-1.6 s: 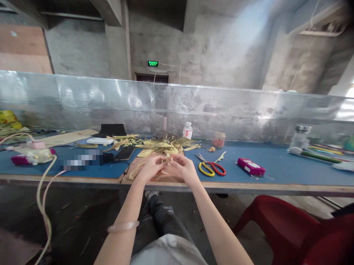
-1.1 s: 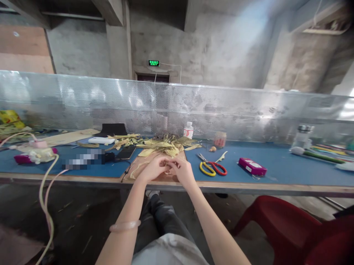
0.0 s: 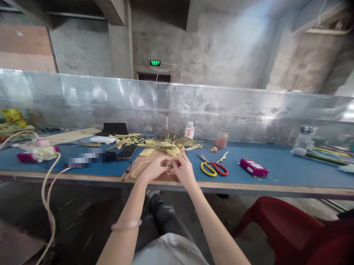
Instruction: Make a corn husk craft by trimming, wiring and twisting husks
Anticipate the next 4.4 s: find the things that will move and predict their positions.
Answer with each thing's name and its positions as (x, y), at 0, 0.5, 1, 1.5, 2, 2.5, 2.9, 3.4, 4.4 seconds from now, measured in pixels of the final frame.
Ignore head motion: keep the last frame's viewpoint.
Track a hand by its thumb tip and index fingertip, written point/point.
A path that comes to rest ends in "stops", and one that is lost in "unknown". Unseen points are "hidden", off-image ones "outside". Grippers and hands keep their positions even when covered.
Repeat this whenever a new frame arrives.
left hand: (172, 167)/(173, 164) (173, 167)/(173, 163) (172, 167)/(174, 163) (172, 166)/(174, 161) (173, 165)/(174, 160) (173, 168)/(176, 162) (173, 165)/(176, 161) (167, 156)/(172, 159) (169, 158)/(167, 162)
right hand: (174, 162)/(171, 162) (174, 162)/(171, 163) (172, 162)/(172, 164) (173, 162)/(170, 163) (174, 162)/(172, 161) (173, 162)/(173, 160) (172, 160)/(174, 151) (175, 161)/(168, 157) (174, 164)/(169, 157)

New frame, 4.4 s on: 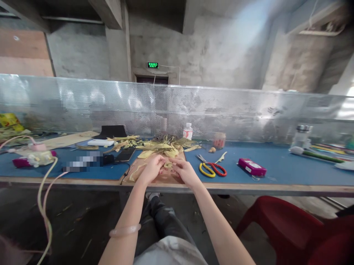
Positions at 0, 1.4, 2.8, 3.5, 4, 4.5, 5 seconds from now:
left hand: (167, 160)/(166, 164) (161, 158)/(162, 161) (163, 159)/(163, 162) (159, 157)/(160, 160) (166, 160)/(166, 162) (170, 164)/(170, 167) (167, 163)/(167, 166)
right hand: (172, 166)/(168, 159) (171, 170)/(169, 154) (171, 171)/(168, 159) (172, 174)/(167, 160) (173, 174)/(170, 155) (174, 176)/(172, 153) (169, 169)/(169, 160)

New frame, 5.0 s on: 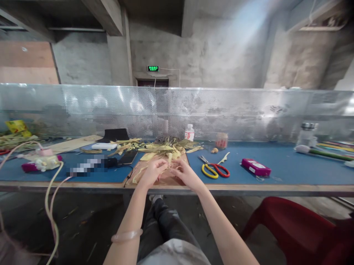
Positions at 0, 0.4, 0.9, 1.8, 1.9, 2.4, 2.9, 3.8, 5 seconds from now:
right hand: (171, 170)/(171, 161) (172, 170)/(170, 172) (172, 170)/(169, 171) (172, 161)/(171, 164) (172, 161)/(170, 164) (171, 161)/(170, 165) (171, 161)/(171, 168) (174, 166)/(172, 170) (171, 173)/(171, 175)

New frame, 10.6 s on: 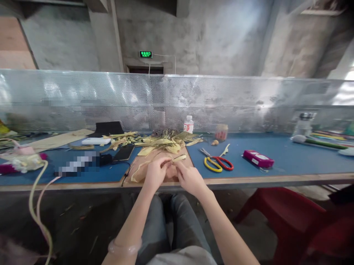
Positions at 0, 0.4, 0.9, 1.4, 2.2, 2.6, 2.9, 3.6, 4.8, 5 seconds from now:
right hand: (179, 170)/(173, 165) (181, 160)/(181, 153) (178, 163)/(175, 168) (180, 158)/(176, 159) (170, 157)/(169, 159) (170, 168)/(167, 157) (172, 166)/(169, 163) (177, 162)/(174, 160) (176, 163)/(171, 155) (176, 164)/(175, 150)

